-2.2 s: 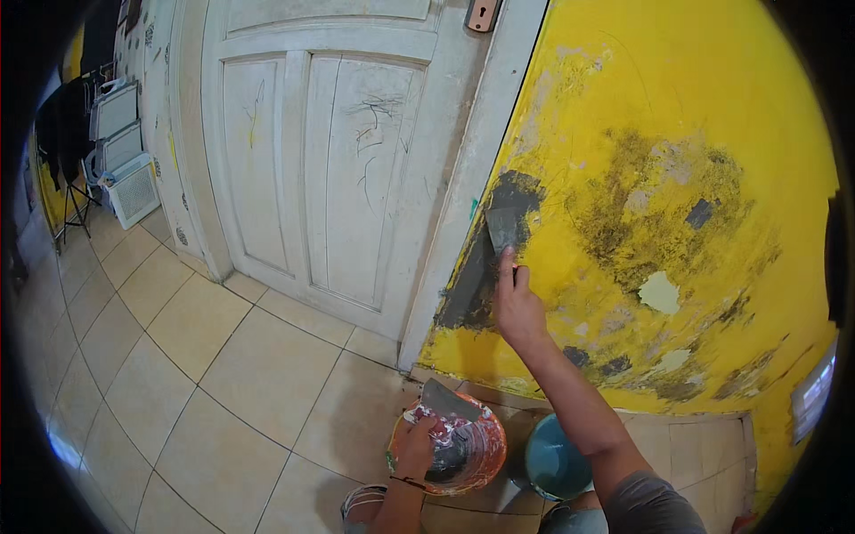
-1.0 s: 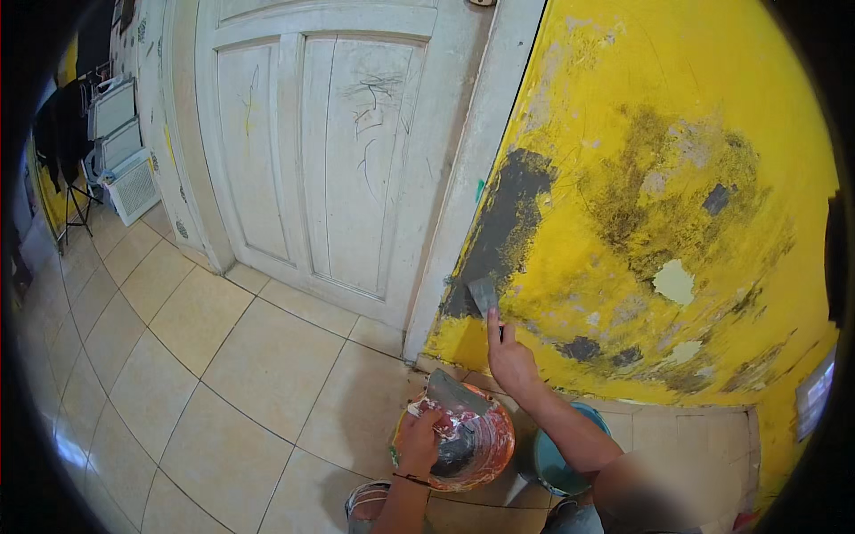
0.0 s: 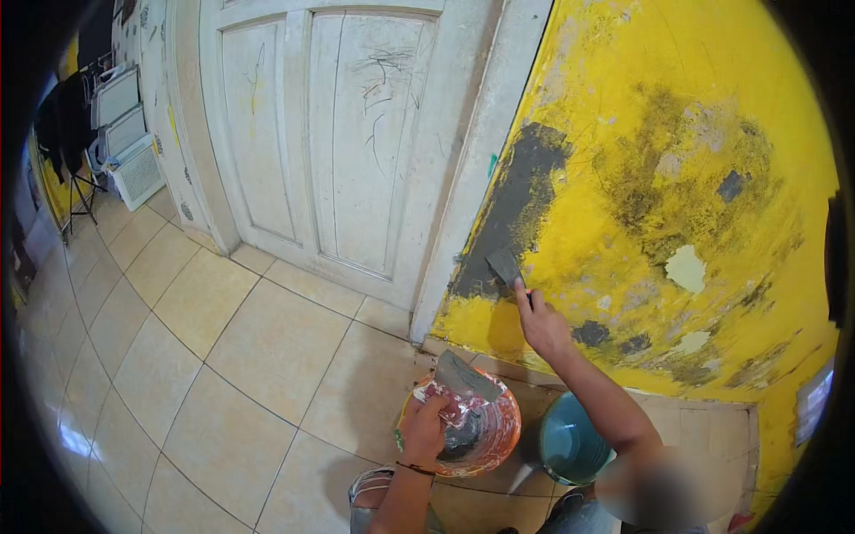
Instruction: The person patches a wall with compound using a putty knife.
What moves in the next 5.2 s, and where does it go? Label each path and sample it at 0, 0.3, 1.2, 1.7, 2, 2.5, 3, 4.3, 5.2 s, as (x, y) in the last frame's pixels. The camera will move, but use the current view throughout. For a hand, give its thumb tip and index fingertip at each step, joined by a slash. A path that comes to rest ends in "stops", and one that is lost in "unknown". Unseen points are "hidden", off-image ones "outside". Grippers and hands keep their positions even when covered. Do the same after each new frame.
narrow putty knife with red and black handle: (513, 278) (502, 315) (487, 300) (482, 313) (505, 290) (525, 232) (542, 204) (511, 260) (511, 411)
left hand: (443, 399)/(444, 392) (445, 398)/(447, 394) (442, 400)/(442, 391) (442, 395)/(443, 389) (441, 393)/(442, 388) (443, 393)/(445, 389) (444, 392)/(446, 387) (444, 396)/(444, 392) (463, 400)/(458, 373)
right hand: (529, 316)/(518, 284) (524, 346)/(510, 318) (501, 329)/(488, 303) (505, 340)/(490, 314) (531, 319)/(513, 289) (549, 267)/(539, 228) (563, 244)/(552, 202) (539, 289)/(524, 255) (529, 415)/(509, 408)

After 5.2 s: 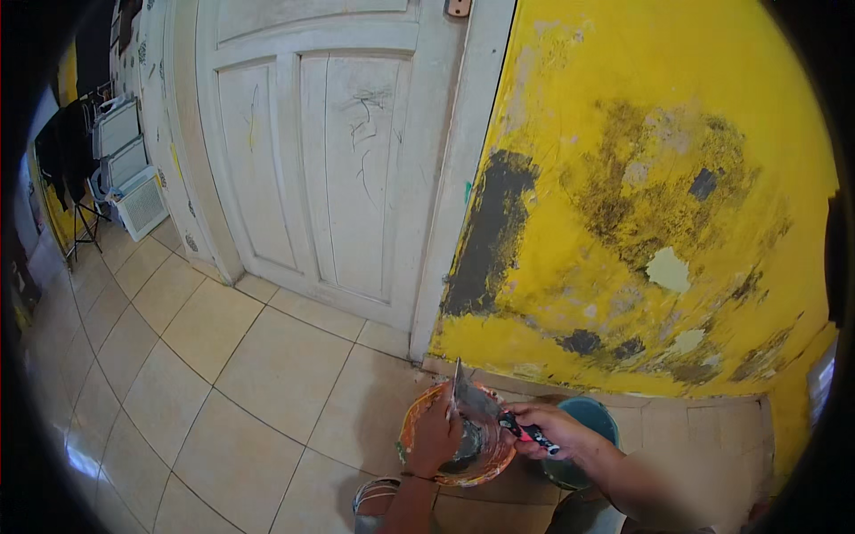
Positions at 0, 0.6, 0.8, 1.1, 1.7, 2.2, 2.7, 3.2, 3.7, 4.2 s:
narrow putty knife with red and black handle: (502, 418) (503, 246) (491, 276) (499, 234) (496, 268) (511, 221) (522, 209) (495, 299) (528, 200) (494, 328)
left hand: (458, 410)/(452, 386) (456, 415)/(452, 421) (457, 415)/(454, 421) (456, 411)/(452, 401) (462, 414)/(458, 399) (460, 414)/(455, 399) (461, 414)/(461, 412) (458, 414)/(453, 425) (462, 412)/(458, 407) (458, 415)/(458, 409)
right hand: (520, 421)/(500, 416) (527, 282)/(513, 248) (520, 303)/(503, 273) (525, 281)/(510, 240) (519, 307)/(510, 270) (527, 266)/(517, 225) (538, 260)/(530, 213) (516, 324)/(503, 295) (544, 250)/(538, 206) (511, 356)/(503, 326)

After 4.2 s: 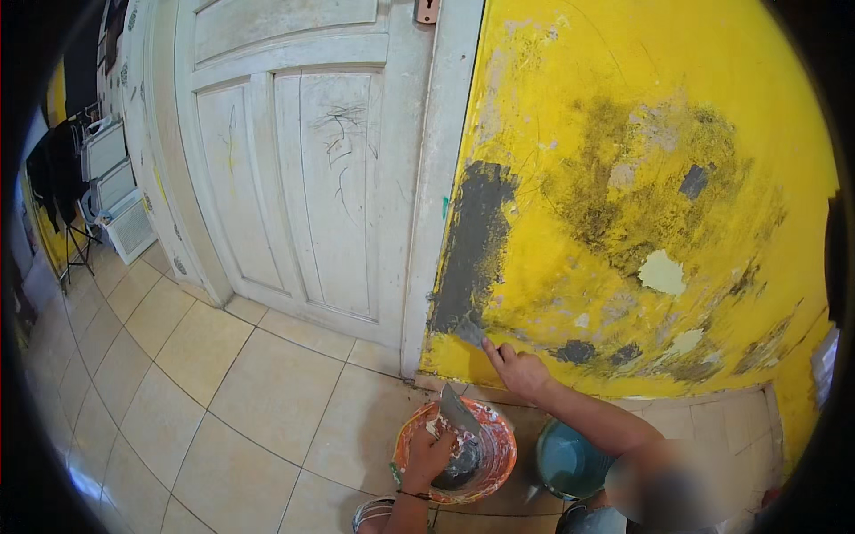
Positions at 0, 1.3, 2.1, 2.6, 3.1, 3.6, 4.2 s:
narrow putty knife with red and black handle: (484, 343) (500, 467) (477, 351) (460, 348) (479, 335) (490, 329) (508, 369)
wide paint-stained scraper: (453, 415) (438, 425) (418, 414) (424, 414) (429, 415) (431, 416) (422, 410)
left hand: (450, 433)/(450, 427) (410, 435)/(421, 423) (401, 425)/(406, 415) (403, 426)/(409, 416) (406, 429)/(408, 421) (410, 429)/(411, 423) (407, 424)/(412, 412)
right hand: (503, 370)/(492, 341) (514, 485)/(504, 461) (489, 386)/(484, 356) (481, 369)/(465, 346) (499, 358)/(485, 335) (510, 353)/(493, 330) (528, 388)/(513, 365)

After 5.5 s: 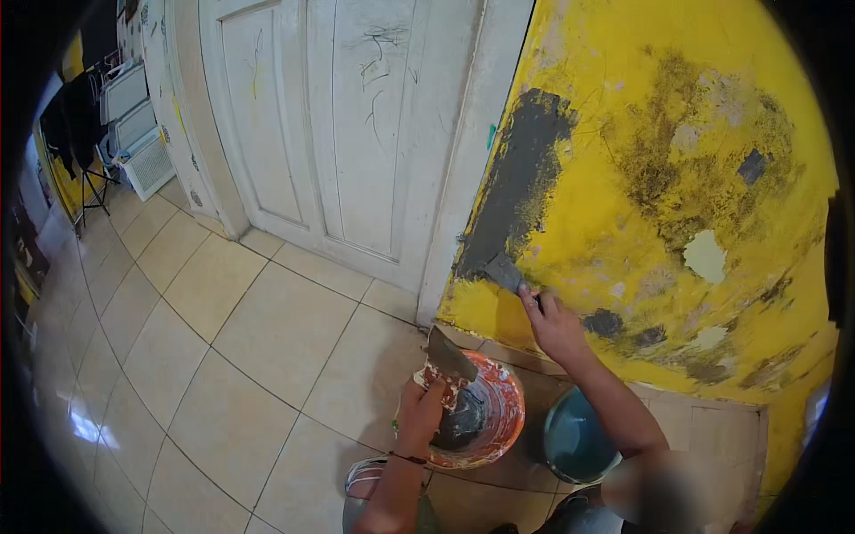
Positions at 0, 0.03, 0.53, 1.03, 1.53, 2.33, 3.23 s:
narrow putty knife with red and black handle: (517, 283) (515, 280) (507, 275) (492, 268) (474, 279) (510, 295) (529, 298)
right hand: (541, 321)/(527, 288) (540, 315)/(526, 283) (531, 316)/(517, 283) (516, 308)/(500, 278) (501, 311)/(484, 284) (537, 323)/(519, 295) (554, 324)/(537, 297)

